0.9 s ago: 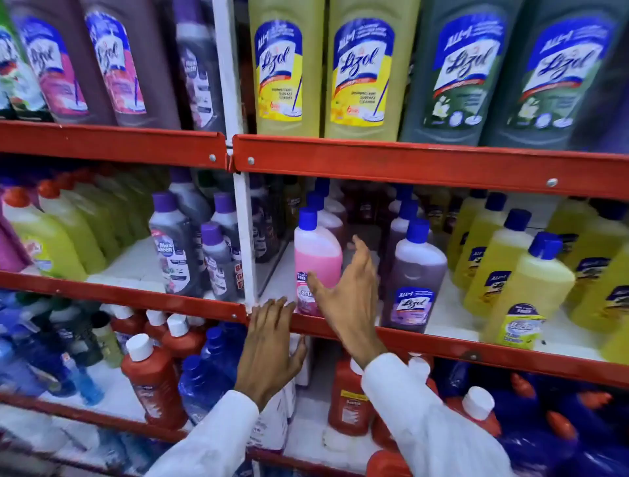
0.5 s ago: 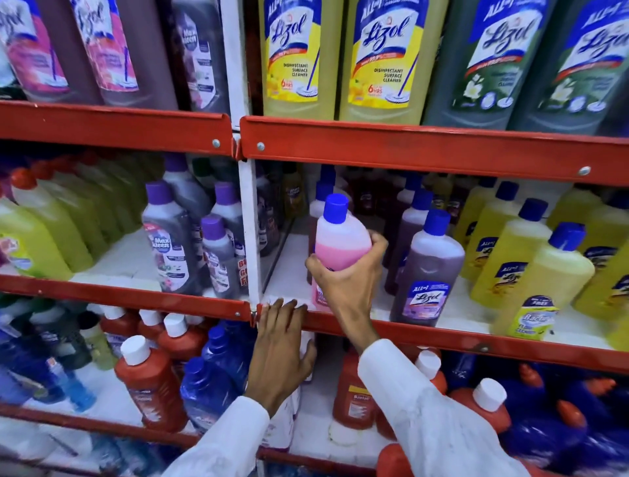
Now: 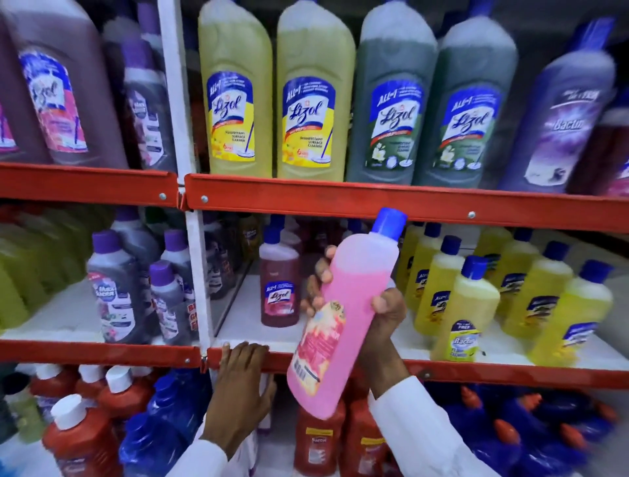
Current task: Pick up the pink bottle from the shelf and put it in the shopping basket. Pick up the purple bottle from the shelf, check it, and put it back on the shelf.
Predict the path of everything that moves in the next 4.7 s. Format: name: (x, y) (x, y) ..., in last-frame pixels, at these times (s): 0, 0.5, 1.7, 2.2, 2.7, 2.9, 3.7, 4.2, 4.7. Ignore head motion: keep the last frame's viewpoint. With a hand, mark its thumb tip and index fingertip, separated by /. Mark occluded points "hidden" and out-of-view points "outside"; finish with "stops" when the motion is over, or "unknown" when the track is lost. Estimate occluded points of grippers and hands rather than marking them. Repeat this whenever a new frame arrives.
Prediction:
pink bottle with blue cap: (344, 313) (371, 322) outside outside stops
purple Lizol bottle: (368, 309) (368, 309) (368, 309) (368, 309) (368, 302) (369, 302) (446, 306) (384, 288) (367, 302)
left hand: (274, 381)/(269, 353) (275, 392)/(276, 342) outside (397, 476)/(394, 449) (344, 381)/(335, 358) (340, 383)/(335, 362) (342, 378)/(338, 362) stops
right hand: (357, 294)/(318, 255) (342, 328)/(381, 276) outside (430, 462)/(422, 449) (342, 322)/(392, 297) (343, 316)/(385, 295) (438, 332)/(426, 283) (355, 293)/(404, 272) (342, 309)/(387, 287)

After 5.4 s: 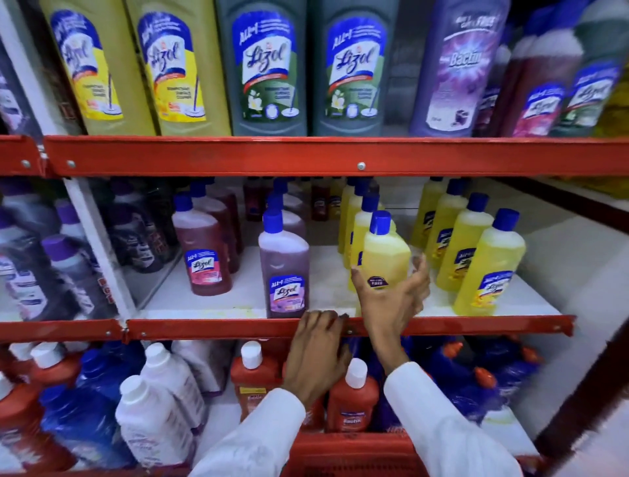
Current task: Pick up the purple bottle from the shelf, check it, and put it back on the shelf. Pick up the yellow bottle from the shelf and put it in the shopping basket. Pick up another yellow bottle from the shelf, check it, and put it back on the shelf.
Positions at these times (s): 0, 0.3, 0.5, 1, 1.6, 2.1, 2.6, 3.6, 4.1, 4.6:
yellow Bactin bottle: (383, 264) (397, 263) (424, 263) (417, 261) (422, 379) outside outside hidden hidden hidden
yellow Lizol bottle: (490, 266) (490, 266) (490, 266) (490, 266) (490, 266) (490, 266) (490, 266) (525, 260) (565, 263) (490, 262)
left hand: (346, 346)/(346, 317) (345, 348)/(350, 315) (345, 349)/(352, 316) (345, 349)/(351, 316) (427, 434)/(411, 393) outside outside (426, 353)/(422, 317) stops
right hand: (354, 267)/(417, 256) (377, 259)/(420, 240) (428, 266)/(417, 221) (390, 255)/(439, 223) (414, 387)/(435, 342) outside/(411, 476) outside/(414, 476) (507, 281)/(503, 255) (545, 289)/(529, 252) (463, 274)/(506, 259)

